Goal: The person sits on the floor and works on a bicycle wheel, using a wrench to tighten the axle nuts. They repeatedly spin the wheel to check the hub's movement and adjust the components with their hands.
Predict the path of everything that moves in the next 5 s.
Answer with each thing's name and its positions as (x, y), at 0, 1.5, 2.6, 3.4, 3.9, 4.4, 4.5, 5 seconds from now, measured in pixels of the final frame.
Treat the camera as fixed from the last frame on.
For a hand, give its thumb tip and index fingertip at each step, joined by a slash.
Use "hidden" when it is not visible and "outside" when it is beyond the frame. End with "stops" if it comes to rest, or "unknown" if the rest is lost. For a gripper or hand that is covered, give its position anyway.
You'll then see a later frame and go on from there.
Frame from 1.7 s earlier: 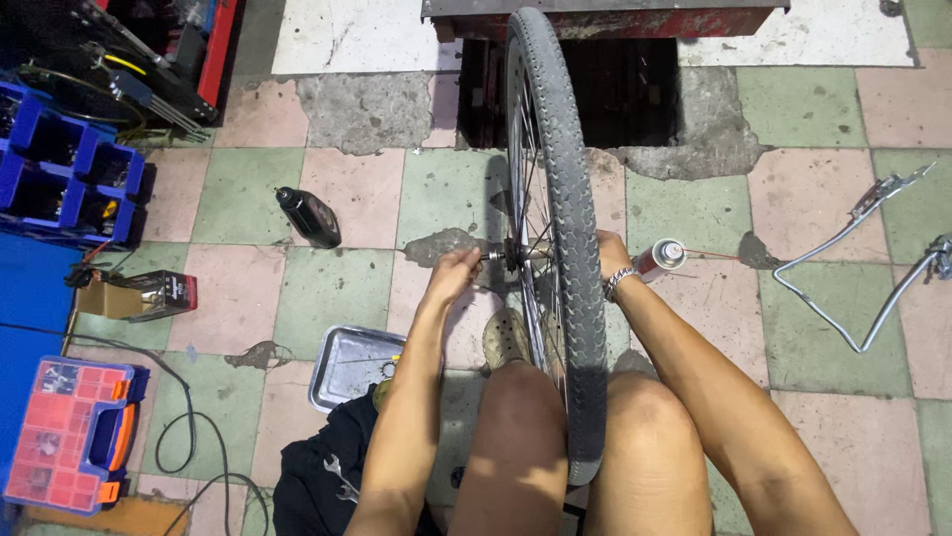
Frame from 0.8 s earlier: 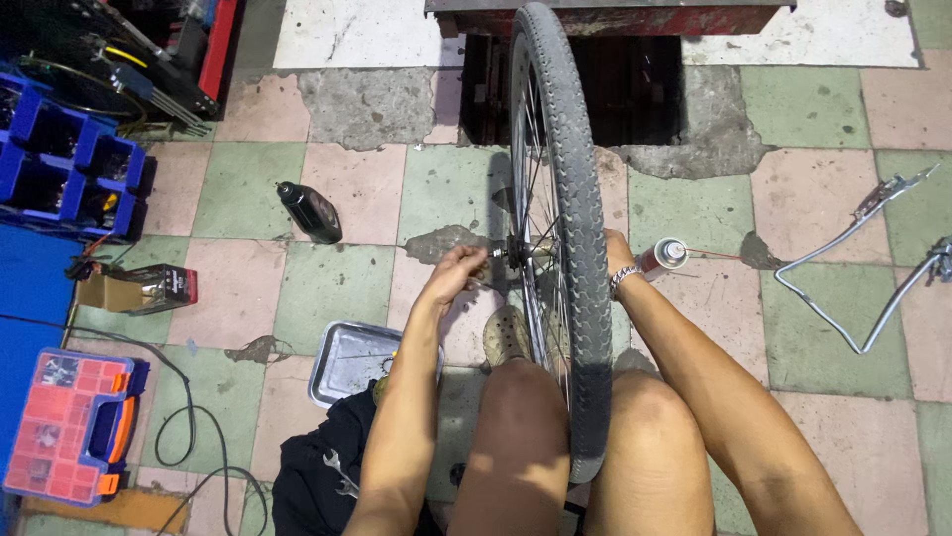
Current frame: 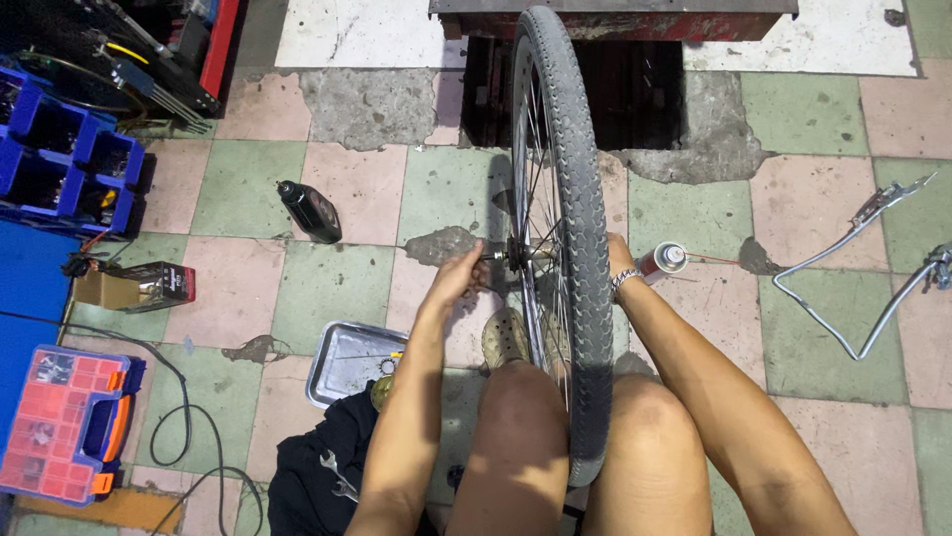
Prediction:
left hand: (480, 252)/(482, 272) (482, 252)/(485, 262) (485, 255)/(487, 264) (482, 246)/(487, 268) (481, 246)/(484, 272) (488, 250)/(490, 260) (485, 255)/(487, 253) (488, 253)/(490, 264)

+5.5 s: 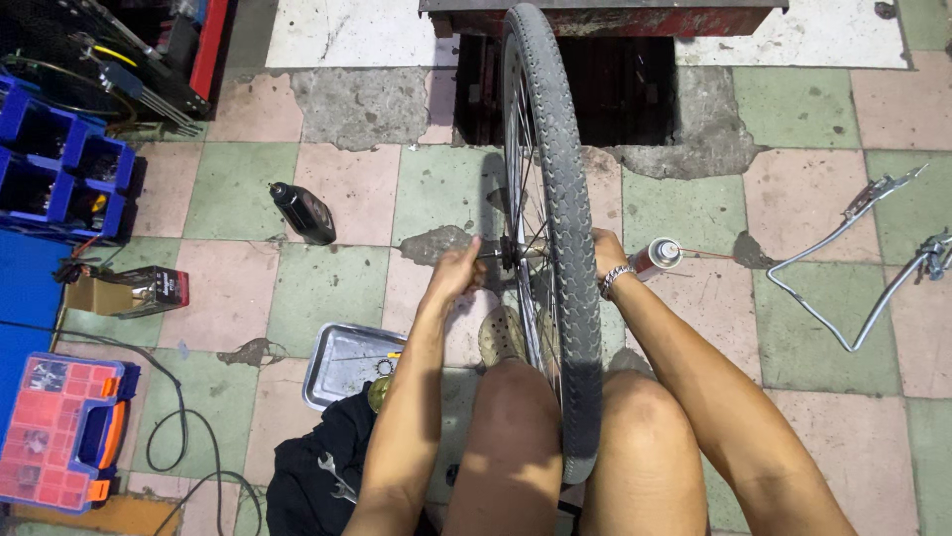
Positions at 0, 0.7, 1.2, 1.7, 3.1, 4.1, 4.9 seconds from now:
right hand: (567, 247)/(570, 243) (564, 246)/(567, 245) (564, 244)/(565, 244) (564, 243)/(567, 247) (569, 242)/(567, 244) (571, 237)/(568, 239) (585, 227)/(584, 251)

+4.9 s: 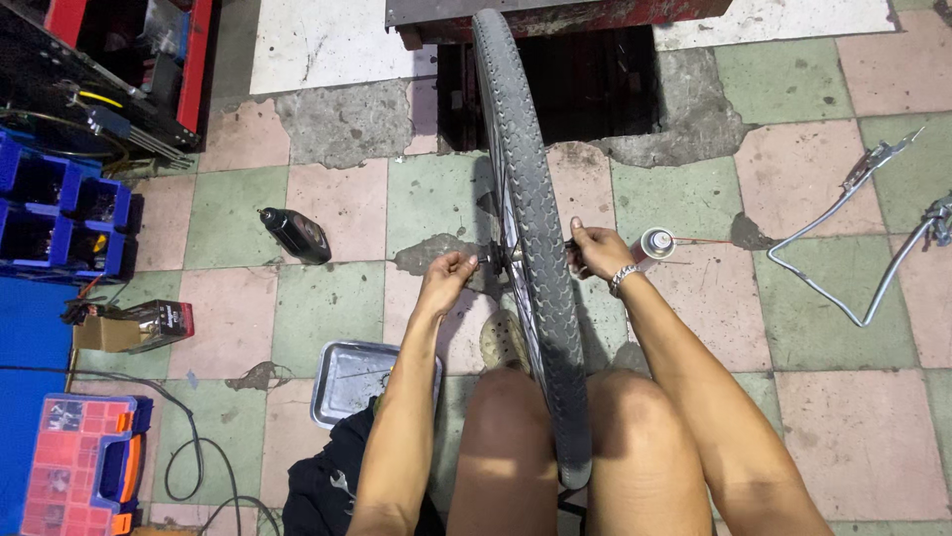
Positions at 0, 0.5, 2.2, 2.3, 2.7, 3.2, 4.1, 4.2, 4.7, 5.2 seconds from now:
bicycle wheel with grey tire: (538, 253) (539, 252) (571, 255) (565, 248) (565, 248) (565, 248) (557, 292) (553, 281) (562, 341) (548, 300)
small dark cone nut: hidden hidden hidden hidden hidden hidden (646, 291) (663, 308) (676, 300) (625, 293)
left hand: (474, 259)/(476, 264) (476, 255)/(476, 270) (394, 346)/(392, 346) (388, 373)/(386, 373) (449, 337)/(447, 326) (459, 324)/(454, 317) (626, 308)/(518, 249) (588, 308)/(515, 249) (593, 410)/(529, 351) (494, 287)/(475, 275)
right hand: (571, 228)/(572, 251) (574, 240)/(571, 228) (611, 202)/(611, 153) (481, 266)/(468, 209) (369, 408)/(358, 383) (355, 392)/(360, 368) (667, 289)/(653, 283) (683, 310)/(672, 304) (686, 303)/(682, 284) (635, 265)/(632, 278)

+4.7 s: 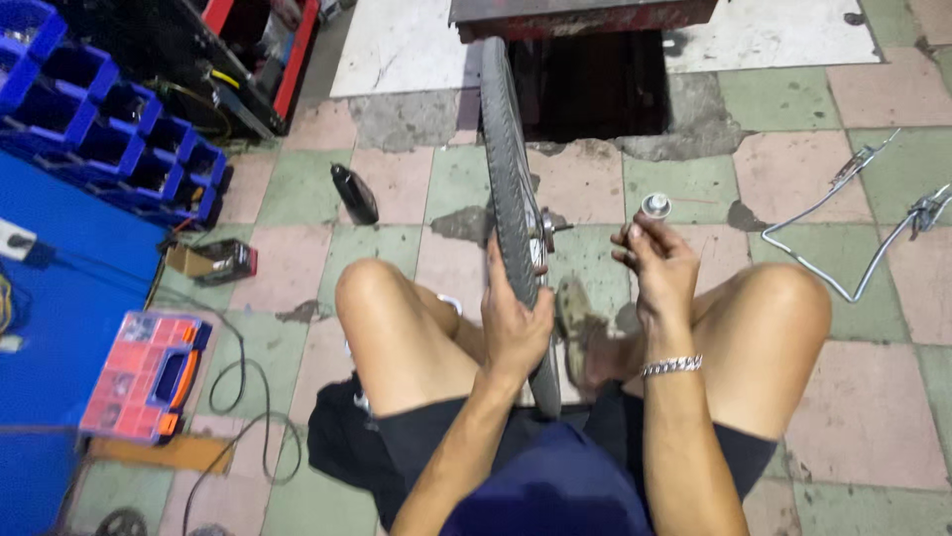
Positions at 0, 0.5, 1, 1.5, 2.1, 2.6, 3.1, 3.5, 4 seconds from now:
bicycle wheel with grey tire: (521, 229) (529, 247) stops
small dark cone nut: (628, 231) (595, 243) (572, 252) (574, 254) (575, 256) (576, 257) (575, 252) (569, 254) (566, 256)
left hand: (542, 286)/(493, 231) (483, 232)/(469, 224) (483, 254)/(488, 265) (486, 257)/(484, 272) (486, 251)/(482, 268) stops
right hand: (634, 230)/(634, 219) (612, 234)/(610, 248) (580, 247)/(574, 249) (581, 256)/(576, 248) (583, 238)/(576, 261) (576, 246)/(576, 271) (582, 239)/(578, 260) (574, 237)/(573, 268) (571, 247)/(568, 256)

